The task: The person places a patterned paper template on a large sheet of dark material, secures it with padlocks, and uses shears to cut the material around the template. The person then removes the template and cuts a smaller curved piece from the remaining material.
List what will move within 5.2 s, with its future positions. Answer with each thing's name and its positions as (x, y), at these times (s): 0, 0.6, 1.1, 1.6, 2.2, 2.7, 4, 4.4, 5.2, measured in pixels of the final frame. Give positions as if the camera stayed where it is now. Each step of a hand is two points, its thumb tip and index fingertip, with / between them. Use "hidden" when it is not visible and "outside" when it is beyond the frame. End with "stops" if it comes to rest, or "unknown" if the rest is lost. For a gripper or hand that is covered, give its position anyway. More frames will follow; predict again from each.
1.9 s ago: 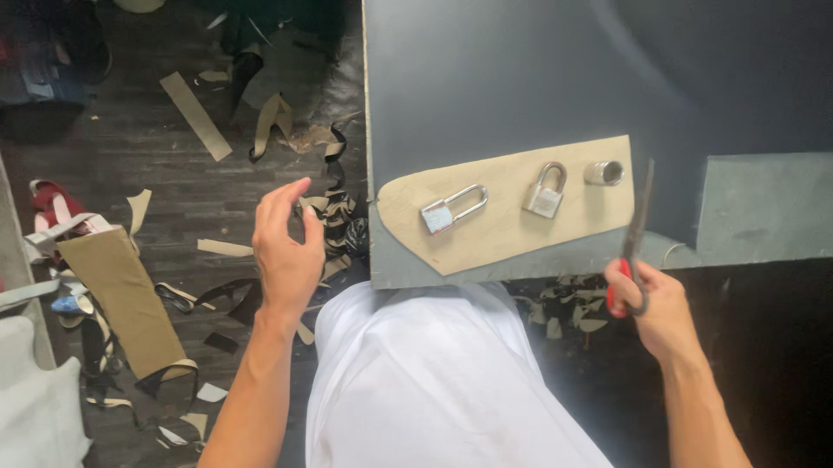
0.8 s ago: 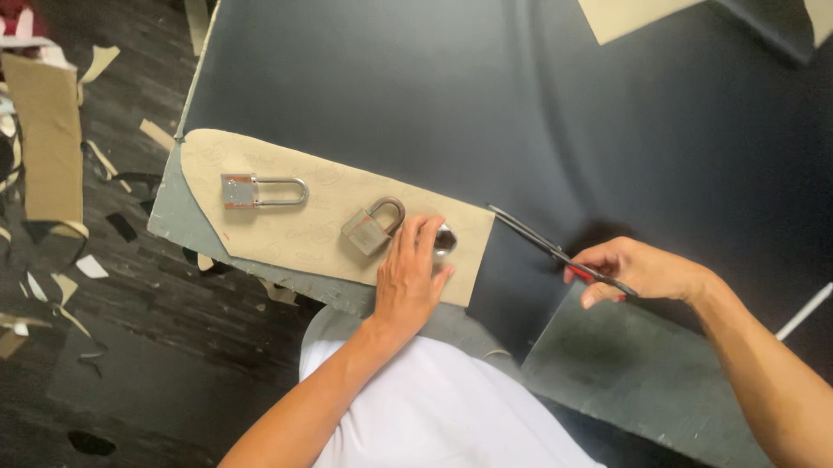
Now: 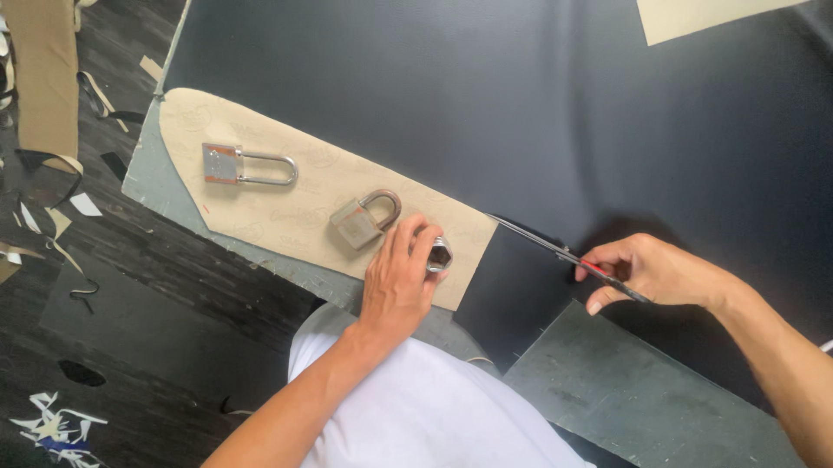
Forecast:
shears with red and black handles: (570, 256) (527, 234) (492, 218) (458, 200) (452, 203) (431, 192) (371, 163) (335, 146) (300, 125)
left hand: (441, 272)/(439, 230) (425, 277)/(433, 246) (427, 278)/(430, 247) (426, 278)/(428, 245) (428, 279)/(428, 248) (430, 288)/(421, 243) (282, 175)/(222, 113) (277, 170)/(194, 105) (269, 167)/(177, 102)
right hand: (576, 310)/(578, 279) (538, 295)/(546, 259) (505, 282)/(519, 245) (469, 263)/(480, 224) (457, 260)/(474, 229) (435, 245)/(450, 210) (372, 224)/(395, 181) (334, 206)/(359, 166) (310, 186)/(332, 152)

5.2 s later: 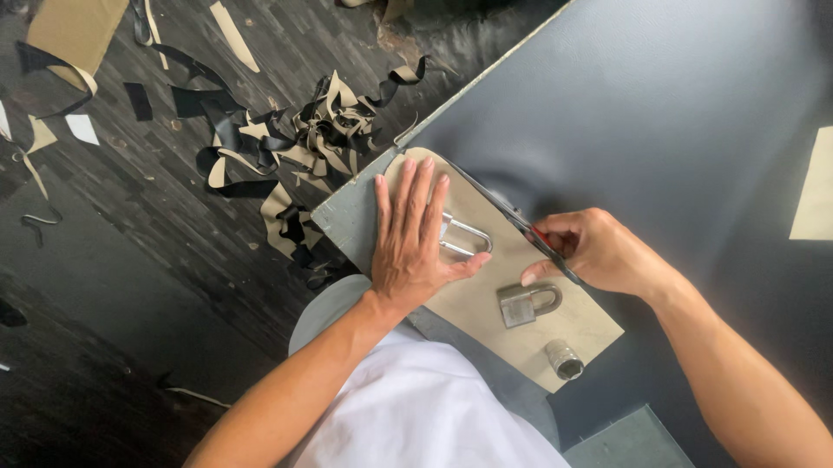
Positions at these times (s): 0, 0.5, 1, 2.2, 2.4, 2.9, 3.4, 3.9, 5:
shears with red and black handles: (518, 220) (516, 202) (522, 177) (526, 115) (523, 98) (542, 150) (509, 234) (556, 229) outside
small dark material scrap: hidden hidden hidden hidden hidden hidden (373, 167) (302, 183) hidden
left hand: (490, 254)/(439, 177) (488, 252)/(431, 173) (485, 252)/(427, 172) (487, 252)/(430, 175) (486, 250)/(429, 174) (402, 179)/(390, 133) (394, 155)/(380, 157) (279, 173)/(273, 174) (510, 379)/(506, 371)
right hand: (524, 283)/(533, 249) (524, 264)/(533, 231) (541, 237)/(548, 200) (585, 151)/(564, 115) (587, 127)/(562, 95) (577, 219)/(566, 174) (521, 292)/(511, 258) (553, 305)/(551, 268) outside

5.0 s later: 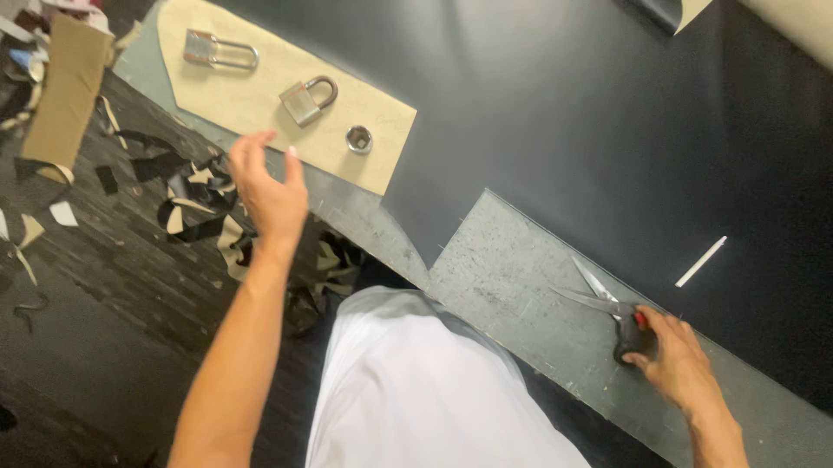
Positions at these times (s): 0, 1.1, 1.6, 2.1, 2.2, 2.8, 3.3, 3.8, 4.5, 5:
shears with red and black handles: (614, 309) (610, 312) (610, 312) (610, 312) (610, 312) (610, 312) (610, 312) (610, 312) (675, 363) (694, 375)
silver long-shackle padlock: (217, 52) (229, 50) (346, 143) (457, 231) (478, 248) (600, 350) (604, 351) (598, 338) (643, 398) (664, 414)
dull brass padlock: (307, 100) (303, 99) (329, 117) (611, 322) (693, 375) (774, 425) stops
chrome wrench socket: (358, 139) (362, 147) (509, 262) (653, 376) (681, 398) (766, 459) stops
left hand: (295, 155)/(274, 134) (228, 78)/(211, 58) unknown
right hand: (626, 358)/(640, 307) (275, 131)/(306, 85) (322, 150)/(348, 131) (614, 344)/(634, 334) (692, 390)/(720, 391) outside outside outside outside outside

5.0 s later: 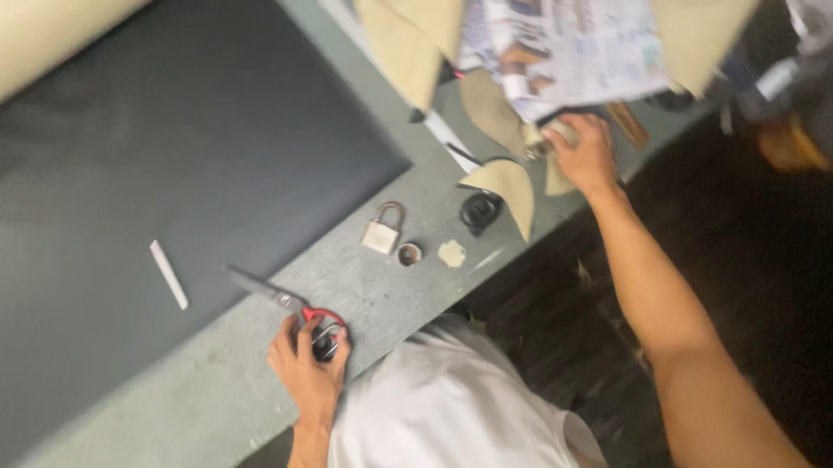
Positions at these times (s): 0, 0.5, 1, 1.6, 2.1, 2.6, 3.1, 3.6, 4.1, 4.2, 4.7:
beige crescent template: (557, 156) hidden hidden outside outside outside outside outside outside stops
left hand: (345, 330)/(317, 316) (232, 403)/(203, 400) outside outside outside outside outside outside outside outside outside

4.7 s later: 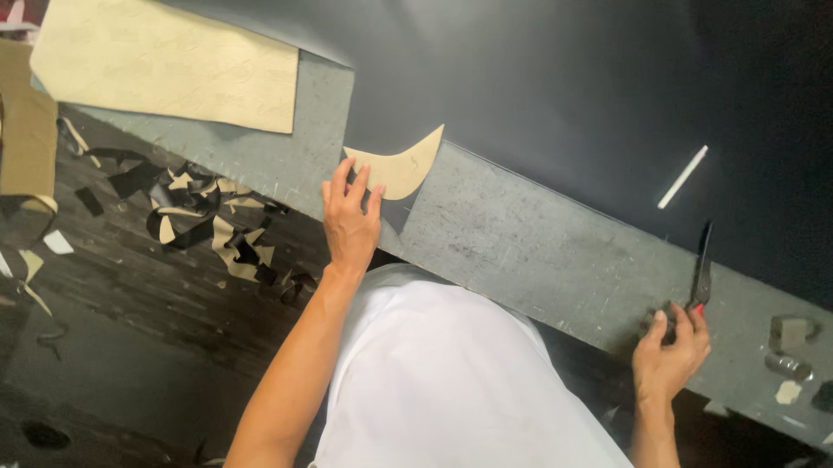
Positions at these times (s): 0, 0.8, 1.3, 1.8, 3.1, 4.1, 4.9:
chrome wrench socket: (787, 367) (785, 371) (767, 335) (378, 164) stops
left hand: (380, 192)/(367, 169) outside outside (337, 200)/(350, 170) (364, 203)/(367, 187) (391, 213)/(367, 184) (390, 213)/(366, 183)
right hand: (658, 319)/(671, 312) (772, 374)/(828, 378) (755, 317)/(791, 324) (371, 180)/(371, 144) (676, 320)/(694, 313) (683, 331)/(732, 300) (665, 325)/(717, 297)

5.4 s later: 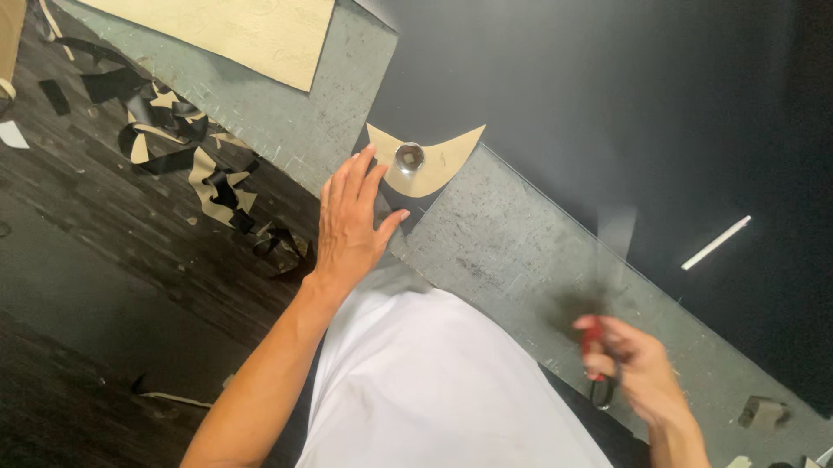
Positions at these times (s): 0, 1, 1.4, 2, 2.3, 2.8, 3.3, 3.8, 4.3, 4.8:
shears with red and black handles: (604, 309) (441, 226) (427, 235) (384, 242) (371, 243) (351, 241) (310, 209) (340, 205) (390, 186) (350, 201)
left hand: (406, 214)/(383, 163) (393, 218)/(381, 167) (392, 218)/(379, 162) (385, 222)/(372, 156) (346, 194)/(372, 158) (346, 171)/(366, 150) (347, 152)/(360, 140) (345, 157)/(366, 136) (342, 160)/(365, 142) (351, 158)/(370, 130)
right hand: (584, 359)/(581, 324) (494, 290)/(494, 267) (472, 297)/(475, 276) (426, 302)/(436, 288) (412, 304)/(422, 287) (391, 300)/(403, 289) (332, 287)/(346, 279) (366, 294)/(375, 284) (450, 266)/(452, 256) (389, 288)/(397, 273)

